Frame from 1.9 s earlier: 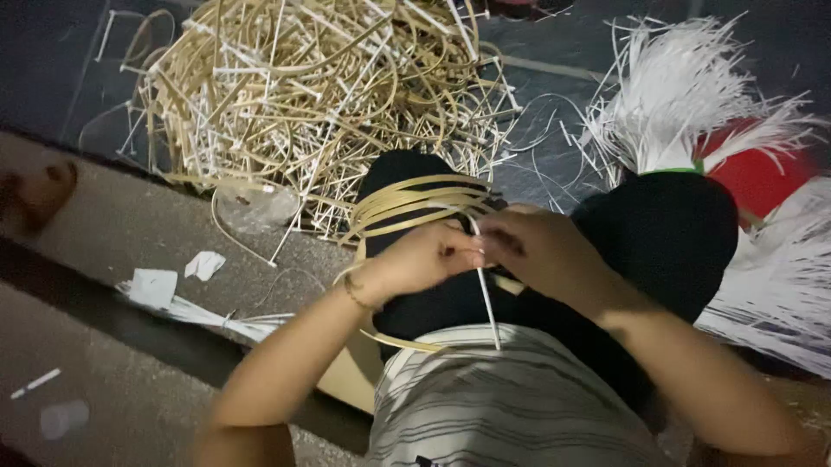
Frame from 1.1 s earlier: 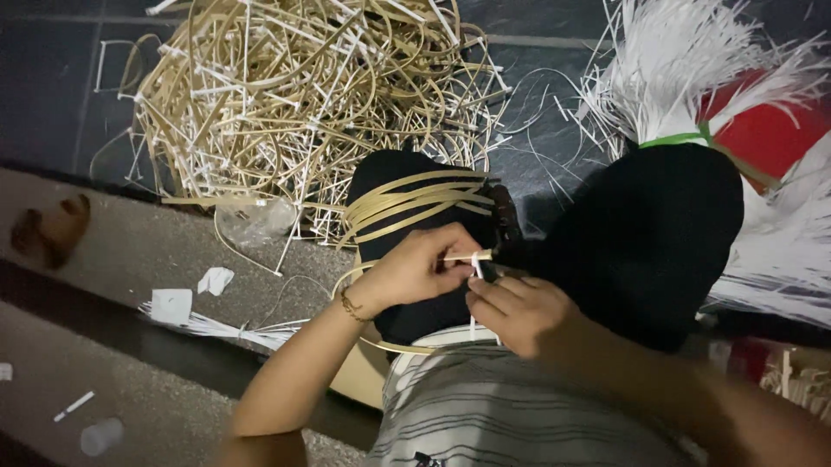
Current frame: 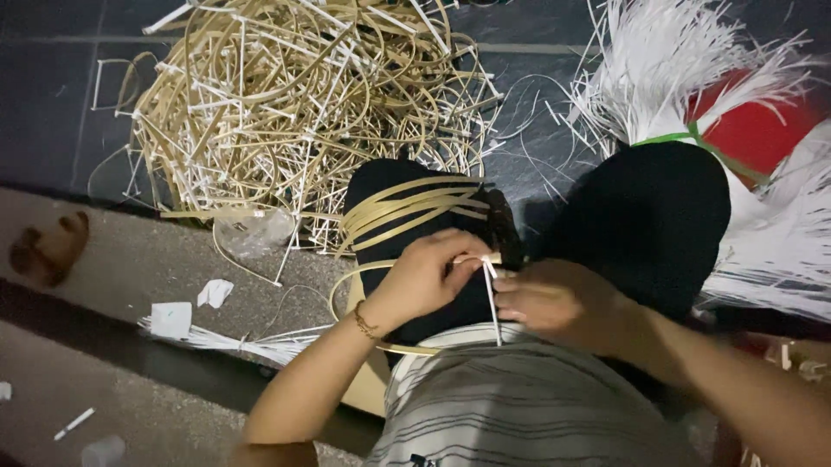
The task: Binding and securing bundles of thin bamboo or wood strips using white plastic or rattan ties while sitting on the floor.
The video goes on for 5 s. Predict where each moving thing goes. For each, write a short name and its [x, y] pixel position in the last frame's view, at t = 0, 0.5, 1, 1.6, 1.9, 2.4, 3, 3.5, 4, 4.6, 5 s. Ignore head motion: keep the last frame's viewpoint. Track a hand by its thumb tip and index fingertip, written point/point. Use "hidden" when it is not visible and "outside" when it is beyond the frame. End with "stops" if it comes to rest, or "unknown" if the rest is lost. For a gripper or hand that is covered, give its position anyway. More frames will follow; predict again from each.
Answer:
left hand: [478, 264]/[487, 252] [494, 273]/[477, 266] [495, 280]/[494, 268] [484, 260]/[492, 250] [498, 277]/[496, 263] [493, 279]/[485, 269] [483, 274]/[493, 263] [497, 276]/[492, 268] [496, 280]/[487, 269] [480, 282]/[490, 270] [473, 270]/[493, 248]
right hand: [513, 315]/[508, 300] [516, 248]/[513, 276] [491, 242]/[507, 248] [506, 301]/[502, 276] [521, 237]/[524, 228] [527, 239]/[504, 251] [525, 286]/[516, 273] [510, 278]/[512, 270] [517, 279]/[508, 271] [520, 289]/[511, 274] [493, 272]/[480, 261]

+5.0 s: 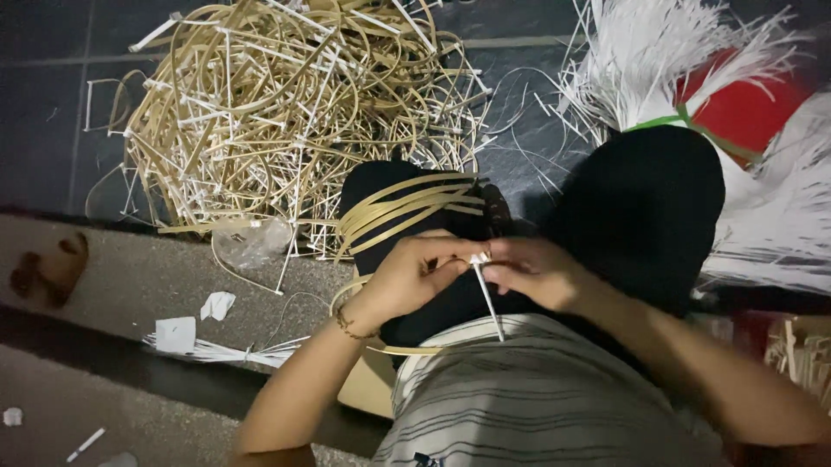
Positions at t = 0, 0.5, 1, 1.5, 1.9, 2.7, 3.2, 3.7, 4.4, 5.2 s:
bamboo loop with white-wrapped crossbar: [490, 302] [491, 303] [471, 274] [450, 156] [165, 151] hidden hidden hidden hidden hidden
long flexible bamboo strip: hidden hidden hidden hidden hidden [262, 200] [358, 307] [417, 214] [395, 332] [358, 351]
short bamboo stick with bent ends: hidden hidden hidden hidden hidden hidden hidden hidden [827, 304] [481, 245]
left hand: [466, 271]/[484, 248] [470, 274]/[486, 257] [416, 239]/[423, 213] [361, 184]/[368, 155] [200, 181]/[181, 186] [247, 270]/[244, 253] [356, 206]/[331, 178] [435, 210]/[437, 185] [457, 213]/[444, 192] [437, 240]/[433, 218]
right hand: [486, 272]/[473, 261] [488, 274]/[494, 273] [494, 257]/[493, 250] [541, 221]/[510, 243] [539, 205]/[516, 207] [504, 305]/[494, 240] [465, 351]/[438, 342] [828, 403]/[830, 400] [815, 327]/[824, 325] [495, 255]/[482, 245]

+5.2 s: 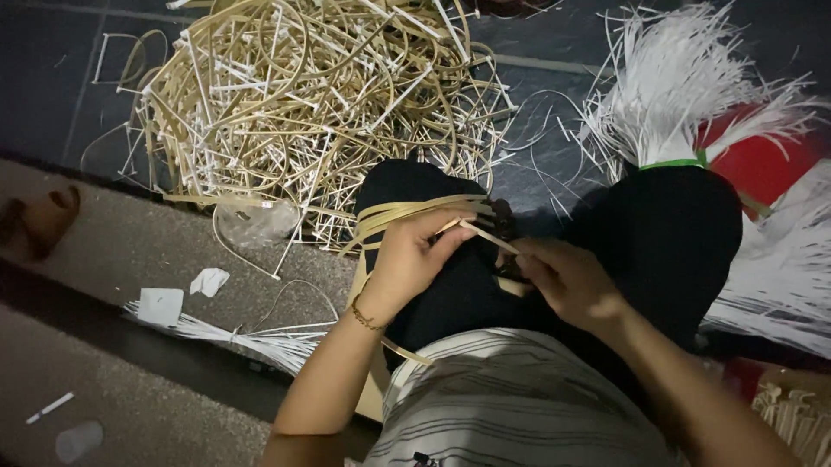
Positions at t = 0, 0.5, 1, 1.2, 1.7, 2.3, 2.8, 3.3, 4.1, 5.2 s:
long flexible bamboo strip: [377, 335] [375, 292] [374, 323] [325, 290] [335, 313] [341, 274] [353, 279] [355, 277] [387, 245] [362, 265]
short bamboo stick with bent ends: [509, 248] [538, 163] [551, 191] [586, 211] [502, 271] [492, 289] [496, 294] [497, 294] [493, 285] [499, 285]
left hand: [470, 235]/[468, 213] [508, 280]/[499, 251] [485, 267]/[458, 229] [235, 163]/[262, 142] [297, 176]/[312, 158] [467, 230]/[476, 217] [487, 260]/[497, 243] [487, 259]/[500, 245] [472, 243]/[474, 229] [480, 239]/[487, 226]
right hand: [524, 259]/[510, 248] [538, 173]/[525, 170] [575, 169]/[548, 174] [573, 224]/[555, 221] [497, 265]/[489, 273] [482, 284]/[478, 288] [501, 263]/[495, 256] [500, 259]/[493, 255] [745, 203]/[751, 200] outside

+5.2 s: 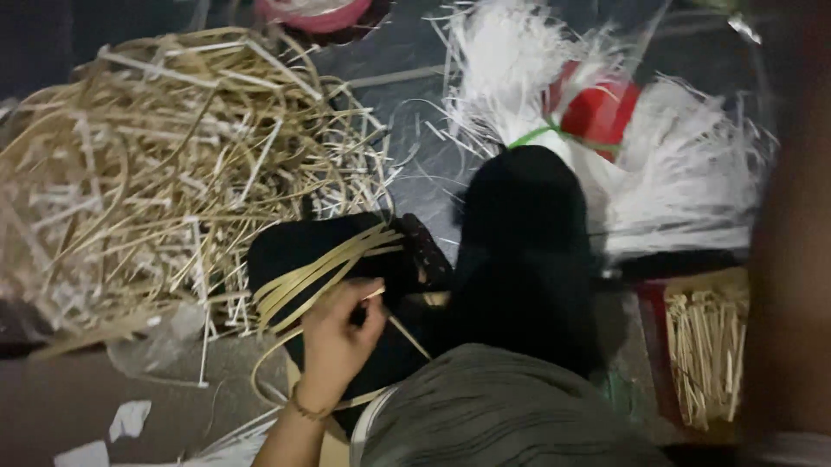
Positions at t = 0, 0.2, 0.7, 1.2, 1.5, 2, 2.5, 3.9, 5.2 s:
long flexible bamboo strip: [255, 379] [248, 394] [239, 386] [248, 384] [251, 382] [251, 382] [247, 389] [245, 387] [267, 415]
long white plastic tie: [649, 39] [590, 82] [442, 188] [430, 224] [481, 209] [434, 249] [452, 258] [404, 289] [398, 290]
left hand: [373, 296]/[374, 281] [376, 302]/[376, 292] [377, 307]/[377, 295] [381, 304]/[381, 289] [377, 300]/[378, 284] [377, 305]/[381, 289] [382, 306]/[382, 292] [395, 301]/[395, 290] [381, 301]/[390, 289]
right hand: [644, 28]/[633, 37] [456, 139]/[453, 142] [542, 128]/[540, 123] [640, 159]/[639, 154] [476, 253]/[470, 236] [406, 272]/[396, 270] [422, 291]/[416, 284] [415, 303]/[423, 302] [413, 276]/[418, 280]

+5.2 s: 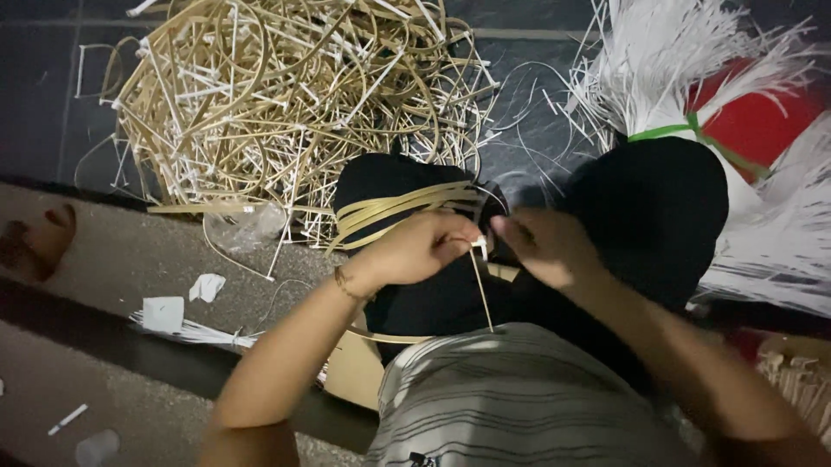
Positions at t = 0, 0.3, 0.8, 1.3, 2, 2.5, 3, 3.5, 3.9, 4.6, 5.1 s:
long flexible bamboo strip: [340, 322] [338, 325] [326, 310] [327, 307] [330, 309] [348, 330] [347, 329] [329, 313] [328, 314] [356, 346] [327, 343]
short bamboo stick with bent ends: [482, 288] [482, 285] [487, 300] [495, 299] [492, 300] [486, 295] [485, 289] [483, 288] [492, 303] [487, 316] [477, 320]
long white plastic tie: [484, 246] [486, 249] [496, 264] [499, 258] [497, 260] [483, 253] [485, 249] [484, 246] [489, 264] [538, 242] [565, 230]
left hand: [468, 250]/[480, 242] [469, 244]/[479, 235] [477, 274]/[482, 254] [484, 271]/[494, 262] [479, 272]/[489, 256] [468, 262]/[478, 251] [464, 254]/[472, 247] [470, 256]/[478, 244] [476, 277]/[479, 254] [467, 253]/[483, 236] [480, 280]/[484, 270]
right hand: [500, 237]/[502, 244] [492, 280]/[489, 268] [489, 255]/[493, 258] [489, 250]/[512, 243] [483, 246]/[495, 251] [477, 253]/[475, 253] [498, 262]/[494, 251] [484, 289]/[488, 283] [479, 244]/[491, 247] [462, 286]/[442, 273] [581, 200]/[578, 198]

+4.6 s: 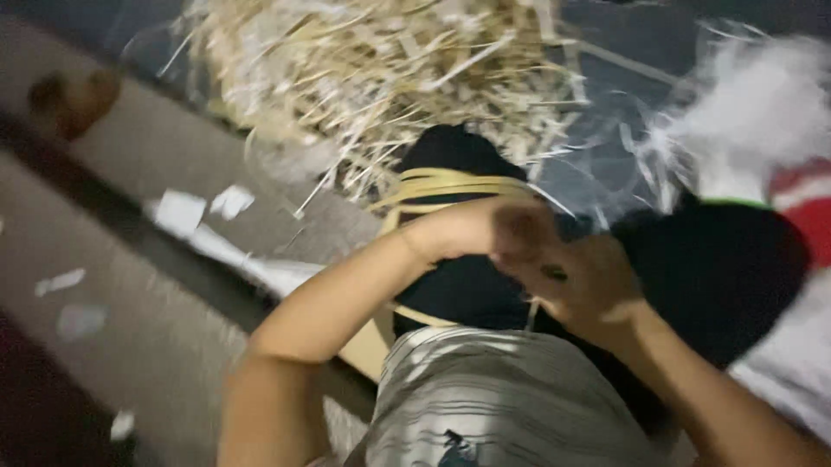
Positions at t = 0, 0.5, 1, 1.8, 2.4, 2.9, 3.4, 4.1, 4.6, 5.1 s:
long flexible bamboo strip: [393, 301] [361, 290] [350, 264] [403, 248] [407, 240] [378, 272] [391, 292] [373, 278] [394, 278] [389, 280]
short bamboo stick with bent ends: [532, 309] [522, 309] [513, 277] [531, 268] [539, 283] [504, 243] [552, 233] [540, 151] [540, 278] [549, 254]
long white plastic tie: [599, 253] [624, 250] [568, 223] [647, 253] [622, 249] [688, 216] [611, 214] [676, 225] [487, 226] [510, 209]
left hand: [531, 241]/[550, 230] [540, 271]/[545, 262] [525, 240]/[525, 224] [527, 242]/[538, 234] [534, 256]/[544, 248] [494, 190]/[488, 186] [519, 201]/[531, 204] [483, 159]/[464, 156] [487, 239]/[478, 217] [484, 227]/[472, 217]
right hand: [521, 271]/[504, 253] [638, 228]/[635, 225] [597, 245]/[598, 254] [535, 298]/[527, 275] [544, 225]/[524, 250] [659, 233]/[645, 219] [574, 225]/[524, 223] [706, 312]/[675, 289] [524, 210]/[501, 195] [516, 216]/[517, 224]

